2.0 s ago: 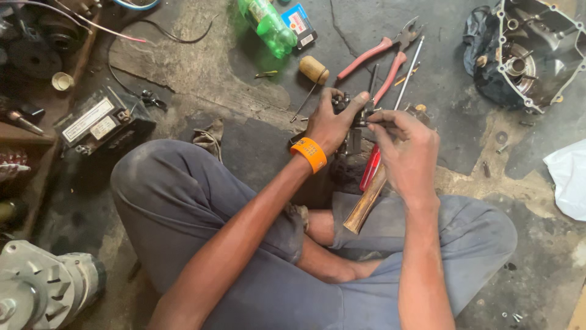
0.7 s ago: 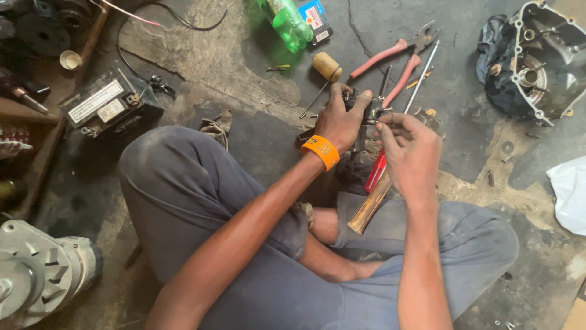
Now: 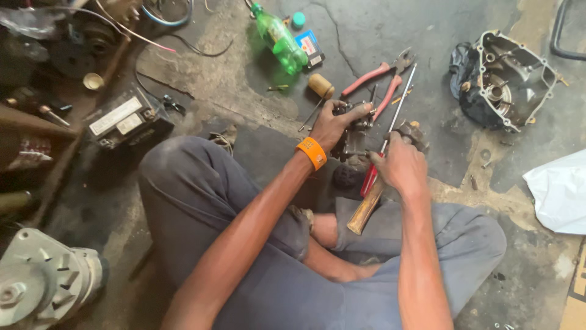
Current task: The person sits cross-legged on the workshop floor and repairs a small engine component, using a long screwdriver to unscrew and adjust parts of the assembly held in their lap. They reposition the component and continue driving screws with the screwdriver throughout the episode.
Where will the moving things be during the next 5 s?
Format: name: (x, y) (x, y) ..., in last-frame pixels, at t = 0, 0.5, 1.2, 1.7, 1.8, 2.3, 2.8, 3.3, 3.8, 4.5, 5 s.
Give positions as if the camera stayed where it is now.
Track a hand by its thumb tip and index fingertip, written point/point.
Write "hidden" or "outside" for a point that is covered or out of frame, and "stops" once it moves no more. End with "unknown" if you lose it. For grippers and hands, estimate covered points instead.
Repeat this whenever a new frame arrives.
small dark metal engine component: (353, 131) (352, 118) (358, 145) (360, 162) (360, 161) (361, 162) (346, 133) (333, 119) (337, 116) (337, 111) (340, 110)
long red-handled screwdriver: (390, 129) (392, 126) (419, 242) (413, 251) (412, 250) (412, 250) (416, 222) (409, 205) (410, 203) (401, 206) (401, 206)
left hand: (366, 109)/(347, 107) (364, 105)/(351, 99) (376, 132)/(355, 122) (377, 150)/(364, 140) (376, 149)/(363, 143) (378, 152)/(364, 142) (355, 122)/(347, 112) (346, 101)/(336, 93) (348, 98)/(338, 90) (347, 92)/(340, 83) (348, 89)/(341, 80)
right hand: (372, 155)/(390, 141) (383, 137)/(396, 122) (433, 298)/(443, 270) (430, 308)/(436, 281) (431, 309)/(436, 282) (432, 311)/(437, 283) (451, 276)/(464, 256) (446, 257)/(461, 242) (446, 258)/(461, 248) (448, 249)/(436, 255) (440, 257)/(437, 247)

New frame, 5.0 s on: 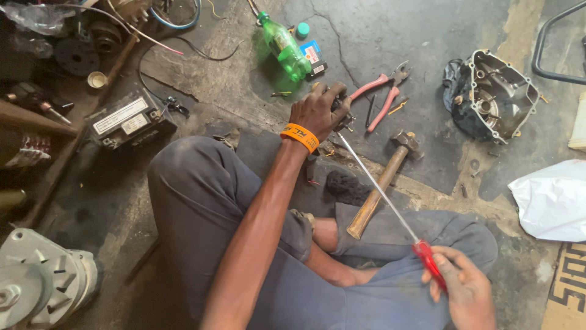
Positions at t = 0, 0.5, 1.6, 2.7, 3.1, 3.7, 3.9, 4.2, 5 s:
small dark metal engine component: (340, 117) (341, 117) (351, 122) (353, 122) (356, 128) (359, 135) (356, 132) (359, 134) (360, 143)
long red-handled screwdriver: (395, 212) (398, 210) (404, 232) (402, 232) (402, 235) (394, 252) (395, 242) (384, 250) (369, 254)
left hand: (348, 98)/(341, 89) (350, 98)/(344, 89) (358, 107)/(354, 95) (349, 93)/(346, 95) (364, 104)/(352, 99) (358, 106)/(360, 102) (351, 103)/(352, 100) (357, 107)/(363, 102) (363, 116)/(362, 116)
right hand: (432, 262)/(428, 253) (438, 266)/(442, 255) (433, 281)/(424, 275) (436, 281)/(425, 269) (437, 288)/(435, 278) (424, 306)/(410, 292) (429, 298)/(431, 280) (414, 307)/(389, 305) (394, 322)/(370, 316)

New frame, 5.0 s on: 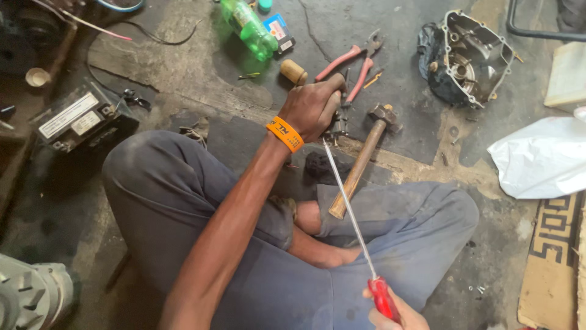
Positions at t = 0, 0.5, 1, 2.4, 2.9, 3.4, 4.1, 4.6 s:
small dark metal engine component: (337, 121) (330, 122) (331, 119) (324, 102) (328, 106) (328, 108) (320, 116) (332, 123)
long red-handled screwdriver: (357, 231) (360, 229) (346, 238) (342, 223) (356, 228) (339, 231) (339, 227) (346, 241)
left hand: (337, 92)/(336, 92) (331, 92)/(327, 92) (334, 94)/(332, 87) (318, 79)/(331, 70) (317, 74)/(322, 73) (329, 82)/(337, 76) (317, 85)/(317, 90) (329, 93)/(328, 98)
right hand: (386, 294)/(363, 290) (385, 285)/(388, 265) (369, 291)/(353, 288) (366, 274)/(349, 286) (371, 282)/(378, 260) (357, 296)/(336, 289) (360, 288)/(355, 264) (371, 298)/(354, 279)

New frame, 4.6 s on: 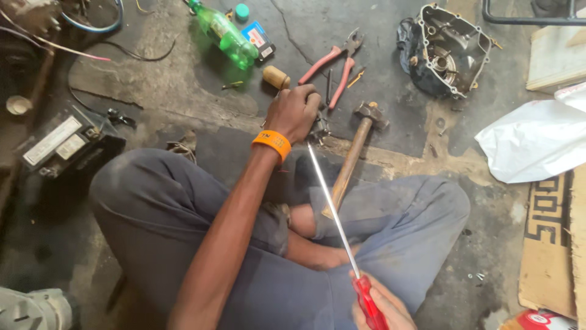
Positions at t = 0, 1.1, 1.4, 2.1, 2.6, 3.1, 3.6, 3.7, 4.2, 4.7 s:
small dark metal engine component: (319, 125) (315, 121) (317, 121) (317, 122) (318, 123) (318, 121) (319, 121) (319, 122) (317, 121) (251, 75)
long red-handled screwdriver: (344, 239) (411, 220) (408, 218) (406, 217) (403, 219) (402, 216) (402, 216) (402, 217) (399, 215) (332, 158)
left hand: (313, 96)/(313, 101) (310, 82)/(315, 98) (312, 85)/(320, 104) (313, 83)/(318, 101) (313, 86)/(316, 102) (312, 84)/(319, 101) (312, 84)/(316, 102) (312, 85)/(316, 102) (311, 81)/(314, 97) (267, 40)/(246, 43)
right hand: (373, 294)/(355, 277) (441, 272)/(445, 247) (442, 274)/(448, 249) (440, 272)/(445, 248) (436, 274)/(442, 248) (436, 275)/(443, 247) (436, 276)/(440, 248) (437, 275)/(441, 249) (434, 277)/(435, 253) (373, 203)/(368, 195)

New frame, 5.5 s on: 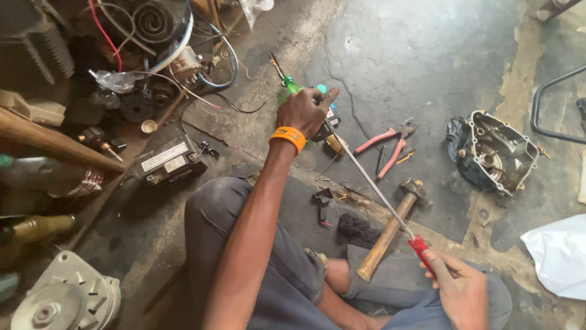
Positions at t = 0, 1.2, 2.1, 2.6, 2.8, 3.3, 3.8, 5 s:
small dark metal engine component: (321, 127) (325, 131) (302, 124) (299, 124) (300, 119) (300, 126) (302, 131) (302, 136)
long red-handled screwdriver: (389, 208) (382, 231) (372, 185) (365, 181) (362, 177) (362, 183) (361, 185) (370, 190)
left hand: (337, 91)/(321, 104) (332, 112)/(325, 115) (306, 103)/(296, 101) (302, 100)/(290, 98) (303, 94)/(294, 93) (304, 105)/(294, 104) (308, 111)/(295, 110) (305, 114)/(292, 116)
right hand: (431, 260)/(427, 257) (411, 277)/(404, 274) (403, 222)/(407, 213) (393, 225)/(399, 213) (402, 216)/(397, 207) (398, 218)/(399, 207) (393, 220)/(403, 211) (401, 230)/(407, 214)

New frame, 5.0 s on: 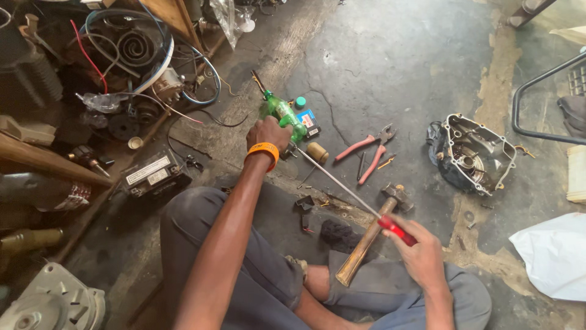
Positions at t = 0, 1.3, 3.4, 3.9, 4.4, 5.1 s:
small dark metal engine component: (287, 147) (288, 140) (288, 172) (291, 174) stops
long red-handled screwdriver: (354, 196) (351, 207) hidden hidden (340, 238) (344, 242)
left hand: (288, 126)/(277, 128) (294, 119)/(289, 117) (297, 156)/(288, 154) (299, 158)/(290, 157) (300, 158)/(293, 151) (300, 160)/(291, 162)
right hand: (386, 235)/(392, 219) (392, 238)/(376, 248) unknown

